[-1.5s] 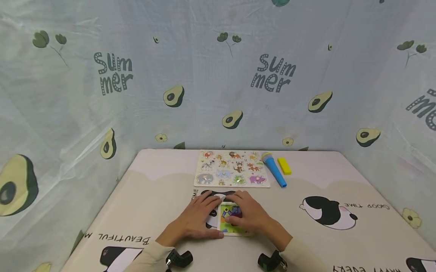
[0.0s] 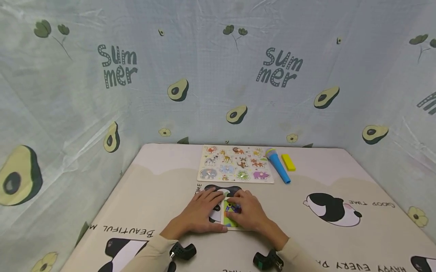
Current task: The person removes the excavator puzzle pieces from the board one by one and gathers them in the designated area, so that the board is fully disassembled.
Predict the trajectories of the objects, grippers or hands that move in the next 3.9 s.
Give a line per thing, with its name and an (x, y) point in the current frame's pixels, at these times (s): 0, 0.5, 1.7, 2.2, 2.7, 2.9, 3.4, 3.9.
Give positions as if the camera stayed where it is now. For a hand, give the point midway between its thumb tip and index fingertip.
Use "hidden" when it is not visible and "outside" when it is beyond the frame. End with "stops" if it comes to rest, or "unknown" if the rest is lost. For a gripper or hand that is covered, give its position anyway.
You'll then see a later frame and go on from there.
green corner jigsaw piece with excavator arm: (230, 204) (230, 204) (230, 204) (230, 203) (233, 200) (241, 194) (255, 192) (256, 195)
right hand: (224, 207) (224, 205) (224, 204) (225, 203) (229, 196) (238, 191) (253, 189) (254, 191)

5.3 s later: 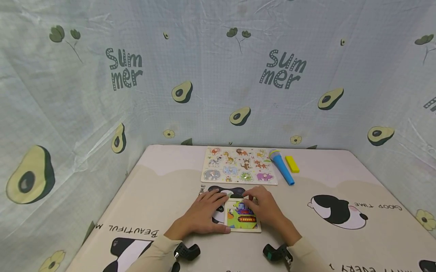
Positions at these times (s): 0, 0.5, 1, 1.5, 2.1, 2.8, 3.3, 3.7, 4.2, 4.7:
jigsaw piece with purple cab window: (243, 206) (243, 205) (242, 205) (242, 203) (244, 202) (266, 191) (268, 193) stops
right hand: (240, 198) (232, 206) (232, 207) (232, 204) (235, 203) (264, 188) stops

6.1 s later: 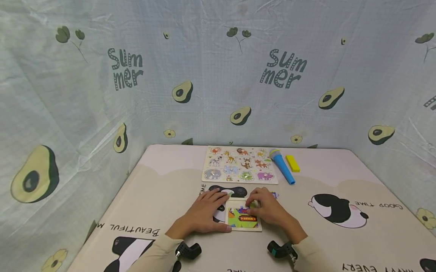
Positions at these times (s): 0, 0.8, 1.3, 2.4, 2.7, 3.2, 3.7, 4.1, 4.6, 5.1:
green corner jigsaw piece with cab edge: (252, 205) (252, 202) (258, 194) (283, 191) (282, 192) stops
right hand: (243, 208) (244, 205) (251, 195) (280, 187) (279, 189) (280, 192) (279, 189) (271, 188) (252, 195) (232, 211)

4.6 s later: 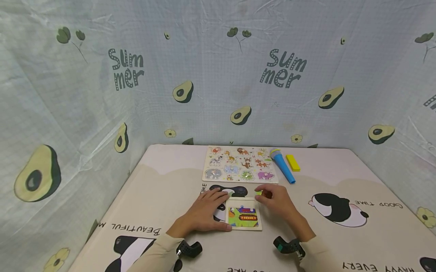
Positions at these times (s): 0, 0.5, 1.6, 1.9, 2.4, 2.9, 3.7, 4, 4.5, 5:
green jigsaw piece with orange bucket: (233, 213) (233, 213) (233, 212) (232, 213) (234, 217) (244, 205) (262, 201) stops
right hand: (252, 194) (232, 210) (232, 212) (232, 214) (232, 217) (242, 203) (263, 198) (262, 200) (264, 203) (264, 204)

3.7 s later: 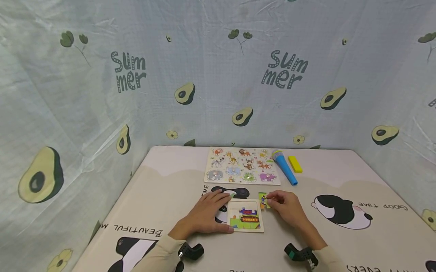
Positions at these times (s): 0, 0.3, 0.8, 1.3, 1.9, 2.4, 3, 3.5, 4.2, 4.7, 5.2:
jigsaw piece with excavator body center: (246, 215) (246, 215) (246, 215) (246, 215) (246, 215) (245, 212) (245, 212) (246, 211) (259, 202) (274, 202) (276, 206)
right hand: (264, 199) (264, 202) (266, 204) (266, 205) (250, 206) (239, 210) (238, 212) (238, 211) (252, 199) (269, 197) (273, 202)

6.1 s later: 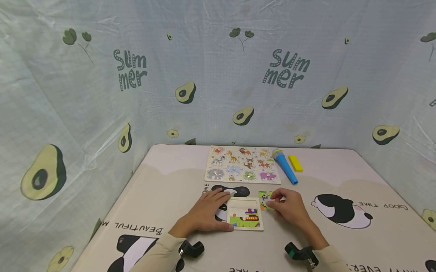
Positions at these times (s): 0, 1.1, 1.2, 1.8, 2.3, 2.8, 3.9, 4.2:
jigsaw piece with excavator rear: (253, 212) (254, 212) (254, 212) (256, 210) (267, 200) (283, 201) (288, 204) (289, 205)
right hand: (266, 201) (248, 212) (249, 213) (250, 211) (264, 199) (281, 197) (287, 202) (284, 198)

